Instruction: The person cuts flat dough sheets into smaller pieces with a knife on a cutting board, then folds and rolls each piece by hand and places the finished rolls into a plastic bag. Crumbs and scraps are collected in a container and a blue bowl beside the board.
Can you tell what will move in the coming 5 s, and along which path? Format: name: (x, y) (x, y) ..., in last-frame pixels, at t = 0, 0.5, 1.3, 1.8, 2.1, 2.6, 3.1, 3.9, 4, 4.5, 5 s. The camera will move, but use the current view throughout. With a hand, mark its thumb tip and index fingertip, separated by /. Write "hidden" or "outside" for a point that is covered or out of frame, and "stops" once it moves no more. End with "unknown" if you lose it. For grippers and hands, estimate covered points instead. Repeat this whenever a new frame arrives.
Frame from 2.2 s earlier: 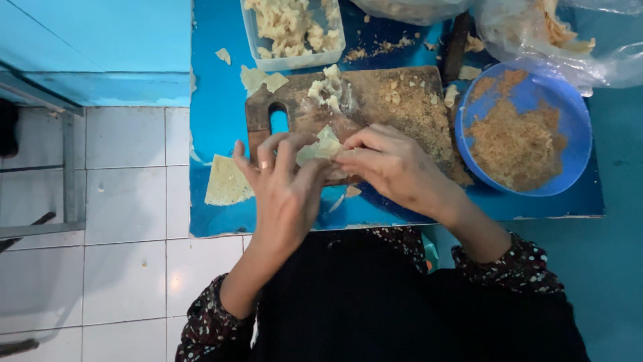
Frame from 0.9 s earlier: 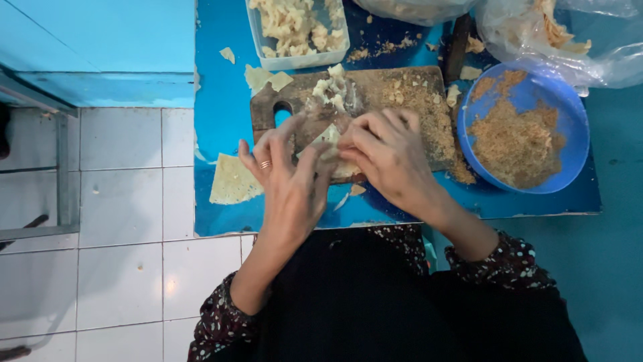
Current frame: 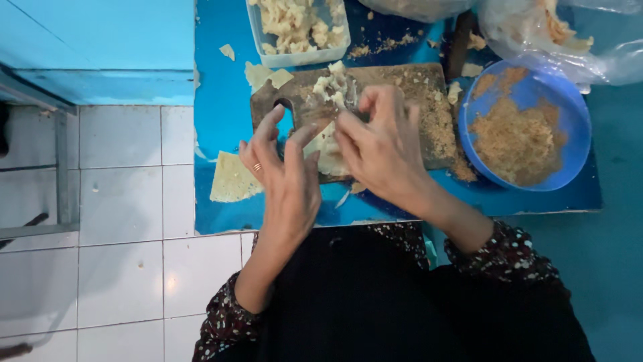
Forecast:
pale triangular dough wrapper: (328, 153) (328, 153) (328, 153) (328, 153) (328, 153) (328, 153) (333, 150) (334, 150) (333, 149) (331, 144) (332, 138)
left hand: (312, 157)/(312, 126) (316, 157)/(312, 137) (321, 170)/(327, 165) (304, 159)/(292, 154) (307, 156)/(296, 157) (313, 157)/(305, 157) (317, 153)/(316, 144) (321, 152)/(317, 147) (320, 154)/(316, 150) (316, 162)/(315, 149) (321, 144)/(324, 126)
right hand: (338, 140)/(345, 130) (354, 143)/(360, 129) (485, 130)/(488, 104) (481, 150)/(492, 132) (449, 129)/(472, 112) (355, 158)/(354, 138) (355, 163)/(357, 152) (354, 161)/(362, 143) (351, 159)/(357, 142) (335, 186)/(341, 155) (335, 160)/(339, 148)

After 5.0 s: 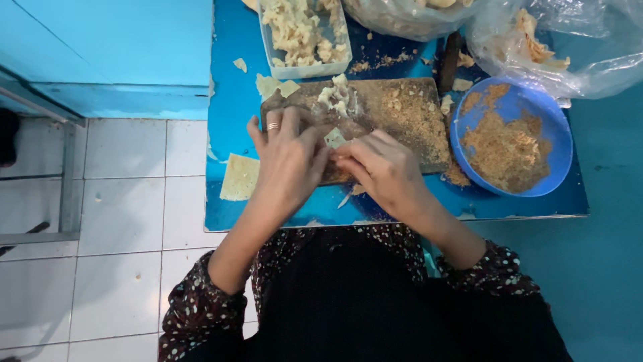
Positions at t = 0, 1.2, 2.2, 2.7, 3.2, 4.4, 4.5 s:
pale triangular dough wrapper: (335, 143) (333, 150) (330, 139) (350, 159) hidden hidden hidden
left hand: (324, 150)/(327, 133) (325, 165)/(321, 160) (289, 158)/(273, 133) (295, 168)/(284, 149) (287, 168)/(278, 151) (221, 184)/(208, 179) (228, 192)/(212, 179)
right hand: (337, 163)/(341, 153) (343, 164)/(343, 156) (334, 135)/(333, 118) (355, 167)/(355, 156) outside (496, 54)/(491, 44) (491, 28)/(495, 15)

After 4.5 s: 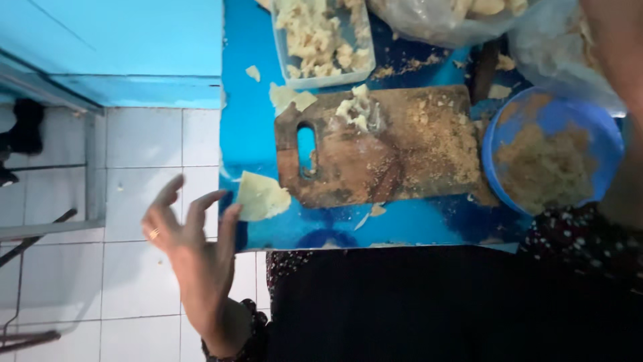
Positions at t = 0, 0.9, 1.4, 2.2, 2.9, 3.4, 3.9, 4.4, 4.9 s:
pale yellow wedge-shaped dough wrapper: (261, 197) (351, 211) (362, 180) (362, 184) stops
left hand: (240, 209)/(224, 197) (337, 225)/(332, 218) (354, 203)/(346, 190) (365, 209)/(352, 194) (354, 207)/(348, 197) (316, 205)/(310, 195) (337, 199)/(325, 197) (339, 197)/(332, 197) (346, 195)/(346, 190)
right hand: (542, 31)/(547, 14) (359, 224)/(349, 162) (403, 145)/(370, 116) (389, 180)/(350, 157) (455, 178)/(427, 160) (514, 178)/(497, 142) (506, 158)/(527, 140) (367, 202)/(359, 183) (390, 201)/(382, 180)

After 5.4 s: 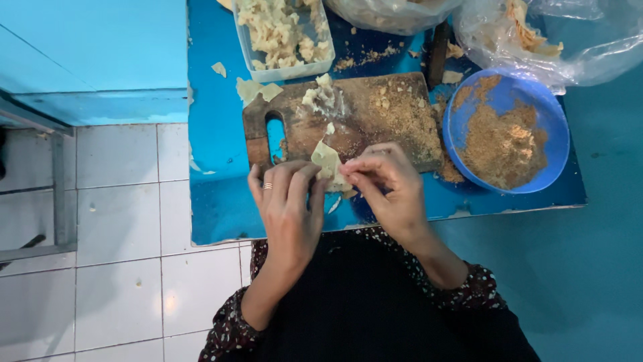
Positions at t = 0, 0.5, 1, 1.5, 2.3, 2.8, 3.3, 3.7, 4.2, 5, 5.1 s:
pale yellow wedge-shaped dough wrapper: (331, 167) (328, 164) (324, 157) (327, 161) (326, 160) (324, 155) (321, 151) (324, 149) (324, 157) (323, 169) (342, 146)
left hand: (323, 180)/(316, 169) (326, 183)/(321, 175) (320, 173)/(311, 172) (317, 177)/(313, 170) (319, 171)/(311, 167) (307, 147)/(280, 130) (310, 174)/(305, 154) (310, 158)/(307, 160) (305, 157)/(306, 147) (275, 146)/(270, 123) (278, 146)/(273, 124)
right hand: (352, 174)/(350, 165) (336, 180)/(334, 166) (334, 169)/(339, 162) (342, 173)/(342, 165) (338, 167)/(340, 154) (325, 144)/(328, 122) (329, 167)/(316, 129) (339, 157)/(331, 144) (333, 163)/(329, 152) (333, 171)/(334, 159) (358, 153)/(353, 141)

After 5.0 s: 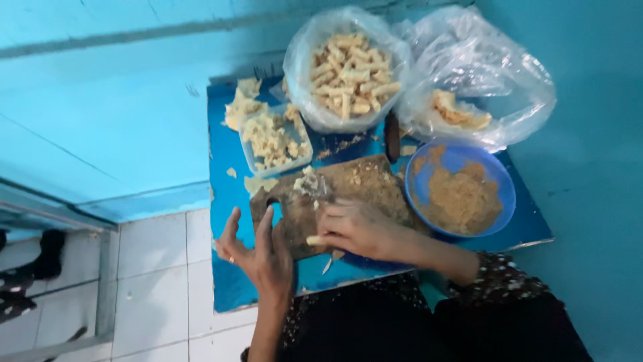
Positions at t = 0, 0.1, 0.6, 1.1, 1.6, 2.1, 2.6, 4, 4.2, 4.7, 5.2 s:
pale yellow wedge-shaped dough wrapper: (315, 240) (324, 221) hidden hidden hidden hidden hidden hidden hidden hidden hidden
stack of cut dough wrappers: (457, 111) (457, 111) (457, 111) (454, 104) (481, 121) (365, 193) (305, 225) (265, 245) (268, 247) (295, 241) (299, 242)
left hand: (277, 226)/(270, 210) (279, 226)/(273, 211) (283, 228)/(275, 211) (283, 229)/(275, 213) (274, 231)/(267, 219) (250, 253)/(240, 243) (281, 233)/(297, 220) (245, 250)/(257, 240) (247, 252)/(257, 241) (273, 252)/(291, 236) (298, 247)/(298, 235)
right hand: (324, 241)/(323, 231) (336, 226)/(333, 217) (449, 89)/(452, 81) (449, 108)/(456, 103) (488, 131)/(480, 118) (371, 192)/(374, 185) (321, 254)/(314, 220) (333, 221)/(336, 210) (324, 240)/(318, 225) (313, 235)/(308, 228) (318, 240)/(315, 234)

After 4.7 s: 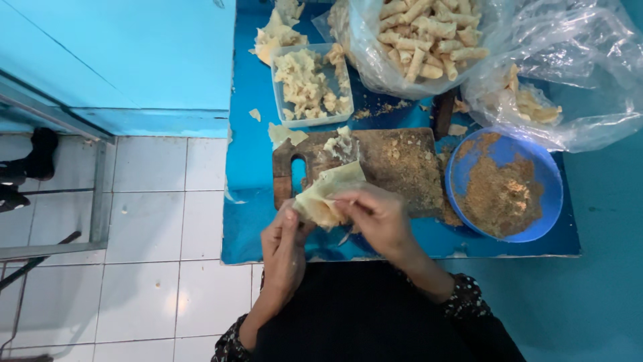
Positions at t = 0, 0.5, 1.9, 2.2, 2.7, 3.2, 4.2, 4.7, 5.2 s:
stack of cut dough wrappers: (318, 206) (321, 207) (261, 198) (256, 213) stops
thin dough wrapper with ragged edge: (344, 176) (344, 176) (344, 176) (350, 182) (346, 178) (348, 181) (326, 187) stops
cream fan-shaped dough wrapper: hidden hidden (402, 192) (419, 176) (344, 194) (393, 164) (344, 178) (350, 185) (352, 184)
left hand: (290, 210)/(310, 197) (316, 210)/(318, 197) (295, 193)/(281, 171) (320, 193)/(322, 181) (320, 197)/(316, 187) (324, 210)/(333, 193) (365, 223)/(355, 190) stops
right hand: (336, 202)/(332, 193) (340, 208)/(338, 201) (423, 181)/(415, 179) (435, 181)/(442, 161) (351, 220)/(344, 203) (411, 160)/(410, 150) (362, 190)/(363, 177) (366, 179)/(362, 173) (370, 175)/(349, 159)

